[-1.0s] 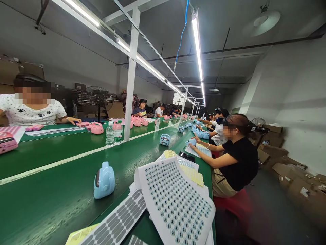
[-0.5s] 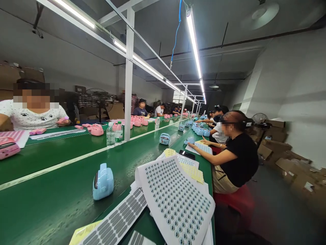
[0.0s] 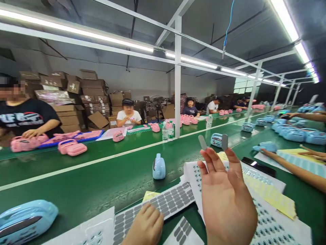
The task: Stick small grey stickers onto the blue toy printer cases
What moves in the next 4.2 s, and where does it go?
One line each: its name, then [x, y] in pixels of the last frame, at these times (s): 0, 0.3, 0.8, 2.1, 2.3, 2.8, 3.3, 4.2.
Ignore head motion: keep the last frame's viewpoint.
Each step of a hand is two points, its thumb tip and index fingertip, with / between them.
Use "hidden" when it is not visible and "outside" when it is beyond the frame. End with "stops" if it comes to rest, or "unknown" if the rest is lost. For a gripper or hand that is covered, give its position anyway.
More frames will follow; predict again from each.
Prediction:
blue toy printer case: [159, 167] [159, 167] hidden [121, 192] [120, 192] [120, 192] [119, 192] [113, 201]
small grey sticker: [225, 142] [214, 151] [168, 166] [142, 187] [142, 187] [142, 187] [141, 186] [133, 200]
small grey sticker: [202, 142] [211, 136] [182, 139] [144, 156] [144, 157] [145, 156] [148, 154] [140, 156]
left hand: [159, 213]/[164, 212] [157, 165]/[162, 164] unknown
right hand: [233, 161]/[229, 149] [223, 156]/[218, 156] [174, 158]/[173, 169] [144, 175]/[149, 188] [145, 175]/[149, 188] [143, 176]/[146, 186] [144, 176]/[146, 185] [137, 188]/[142, 198]

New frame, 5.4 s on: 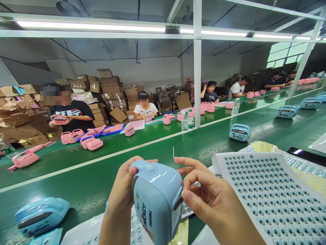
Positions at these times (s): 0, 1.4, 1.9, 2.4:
blue toy printer case: [157, 201] [180, 205] [166, 192] [157, 183]
small grey sticker: [178, 202] [193, 202] [173, 173] [164, 160]
small grey sticker: [174, 152] [188, 140] [192, 139] [186, 193]
left hand: [139, 164]/[146, 170] [171, 163]/[174, 172] unknown
right hand: [180, 188]/[186, 198] [187, 201]/[226, 141] [210, 160]/[216, 135] [188, 179]/[190, 147]

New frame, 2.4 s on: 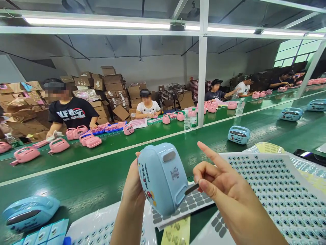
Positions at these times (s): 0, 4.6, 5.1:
blue toy printer case: [162, 178] [192, 194] [181, 176]
small grey sticker: [169, 157] [195, 172] hidden
small grey sticker: [192, 189] [194, 222] hidden
right hand: [194, 174]/[196, 144] [202, 166]/[184, 155] [200, 165]/[198, 158]

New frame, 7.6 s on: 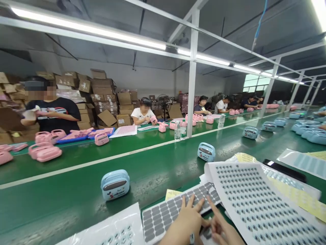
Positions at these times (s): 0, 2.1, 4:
blue toy printer case: [206, 152] [165, 182] [172, 185]
small grey sticker: hidden [188, 175] [187, 189]
small grey sticker: hidden [198, 153] [206, 155]
left hand: outside/[216, 224] [155, 152]/[156, 156] [154, 153]/[159, 156]
right hand: [214, 226]/[206, 203] [197, 166]/[195, 176] [197, 180]/[195, 195]

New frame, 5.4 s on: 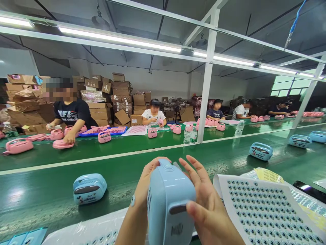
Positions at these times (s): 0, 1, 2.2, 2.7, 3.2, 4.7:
blue toy printer case: [171, 204] [174, 199] hidden [152, 187] [153, 191] hidden
small grey sticker: [178, 209] [200, 206] hidden [161, 172] [167, 181] hidden
small grey sticker: [177, 166] hidden [178, 209] [167, 213] [169, 217] hidden
right hand: [190, 193]/[186, 158] [201, 200]/[189, 171] [193, 195]/[196, 174] [183, 200]/[186, 175] [185, 203]/[184, 177] [188, 175]/[173, 165]

